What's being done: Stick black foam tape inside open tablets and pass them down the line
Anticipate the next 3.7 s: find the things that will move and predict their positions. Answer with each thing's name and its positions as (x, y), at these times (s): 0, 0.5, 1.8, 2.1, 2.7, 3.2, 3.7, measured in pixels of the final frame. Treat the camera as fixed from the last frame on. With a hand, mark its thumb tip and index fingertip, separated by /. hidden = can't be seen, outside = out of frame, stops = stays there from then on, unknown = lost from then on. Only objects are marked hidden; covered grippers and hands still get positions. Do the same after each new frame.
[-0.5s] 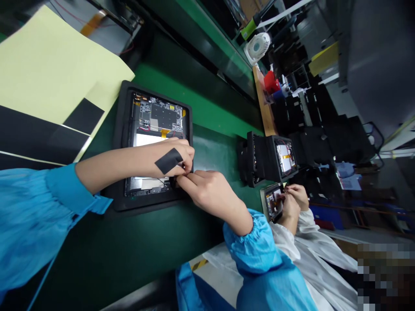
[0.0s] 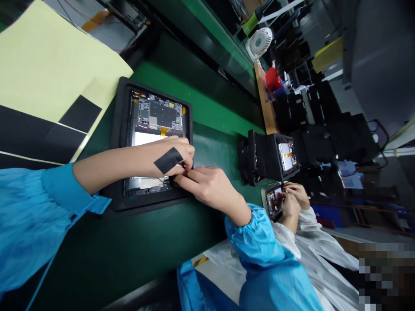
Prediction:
black foam tape patch: (168, 160) (164, 161) (156, 163) (157, 164) (155, 162) (147, 152) (135, 195)
left hand: (187, 169)/(180, 176) (188, 172)/(183, 177) (193, 173)/(182, 173) (191, 171)/(181, 172) (187, 171)/(182, 173) (182, 144)/(185, 153) (171, 174)/(168, 180)
right hand: (184, 179)/(175, 186) (196, 181)/(185, 180) (187, 175)/(186, 178) (187, 176)/(186, 178) (189, 175)/(186, 175) (187, 177)/(186, 182) (186, 177)/(184, 181)

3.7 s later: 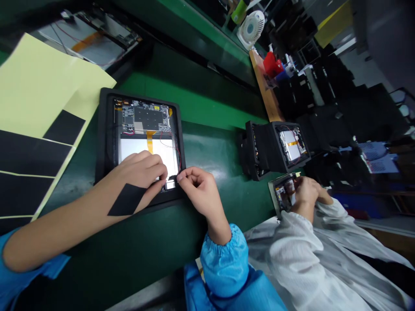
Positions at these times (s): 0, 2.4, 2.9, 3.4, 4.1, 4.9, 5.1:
black foam tape patch: (127, 200) hidden (122, 205) (138, 182) (135, 182) (146, 186) (148, 183)
right hand: (177, 177)/(178, 182) (172, 194)/(173, 181) (177, 158)/(174, 154) (175, 146)/(173, 145) (174, 146)/(175, 143) (156, 179)/(156, 184) (160, 181)/(163, 189)

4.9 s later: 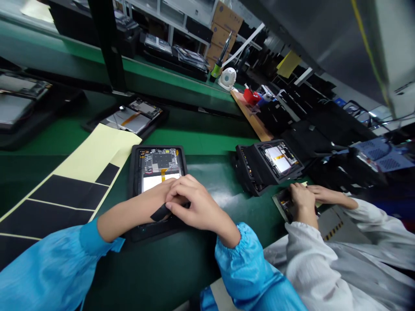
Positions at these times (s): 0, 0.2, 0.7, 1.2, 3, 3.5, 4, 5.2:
open tablet in black tray: (159, 186) (159, 186) (159, 186) (159, 186) (153, 214) (188, 101) (97, 57) (97, 57)
yellow backing sheet with black foam strips: (71, 190) (71, 190) (71, 190) (71, 190) (71, 190) (60, 195) (41, 202) (2, 276)
black foam tape patch: (160, 213) (162, 210) (155, 199) (157, 196) (125, 196) hidden hidden (41, 254)
left hand: (181, 203)/(185, 202) (182, 202)/(186, 202) (175, 187)/(182, 195) (174, 184)/(183, 187) (140, 171)/(137, 163) unknown
right hand: (168, 203)/(168, 207) (171, 203)/(173, 209) (196, 200)/(198, 201) (184, 189)/(184, 191) (178, 204)/(183, 203) (199, 105)/(197, 109) (143, 78)/(134, 85) (75, 228)/(78, 231)

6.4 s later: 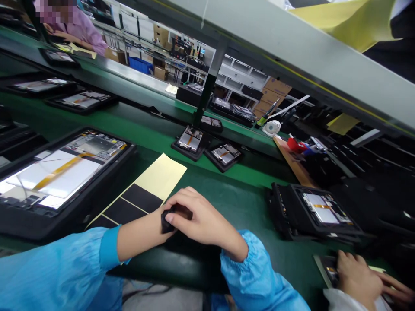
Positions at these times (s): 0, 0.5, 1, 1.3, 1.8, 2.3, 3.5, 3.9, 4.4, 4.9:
open tablet in black tray: (224, 155) (224, 155) (224, 155) (224, 155) (236, 160) (238, 157) (194, 220) stops
yellow backing sheet with black foam strips: (139, 197) (139, 197) (139, 197) (139, 197) (141, 181) (136, 187) (139, 195) stops
black foam tape patch: hidden hidden hidden (168, 243) (166, 181) (142, 186) (152, 236) (157, 281) (160, 296) (147, 281)
black foam tape patch: (167, 221) (181, 214) (180, 244) (169, 213) (154, 173) (129, 176) (140, 218) (151, 253) (155, 263) (145, 248)
right hand: (167, 217)/(165, 215) (177, 217)/(179, 209) (177, 212)/(180, 215) (212, 184)/(218, 167) (239, 171)/(255, 169) (241, 165)/(260, 168) (207, 225)/(219, 208) (201, 257)/(209, 230) (213, 265)/(218, 238) (205, 266)/(199, 245)

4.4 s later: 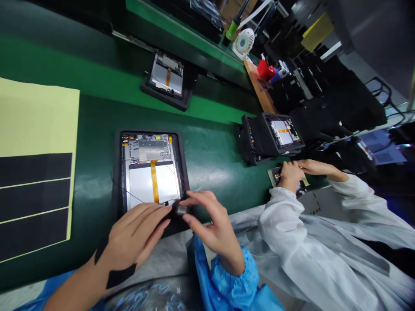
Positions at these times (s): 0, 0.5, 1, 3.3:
black foam tape patch: (121, 276) (104, 261) (106, 264) (106, 241)
black foam tape patch: (101, 249) (87, 232) (89, 236) (99, 208)
left hand: (163, 219)/(172, 213) (150, 212)/(163, 208) (149, 213)/(165, 208) (159, 211)/(166, 207)
right hand: (186, 215)/(187, 191) (180, 214)/(168, 201) (180, 216)/(167, 198) (193, 220)/(176, 200)

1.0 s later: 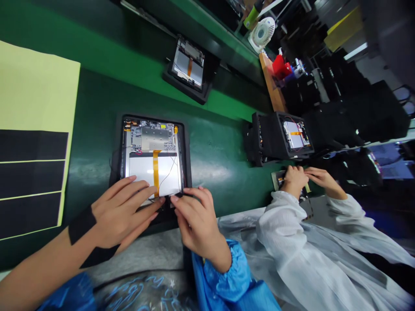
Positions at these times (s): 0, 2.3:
black foam tape patch: (99, 256) (100, 232)
black foam tape patch: (82, 225) (94, 196)
left hand: (148, 206)/(165, 202) (159, 206)/(165, 201)
right hand: (181, 212)/(169, 193) (194, 219)/(177, 195)

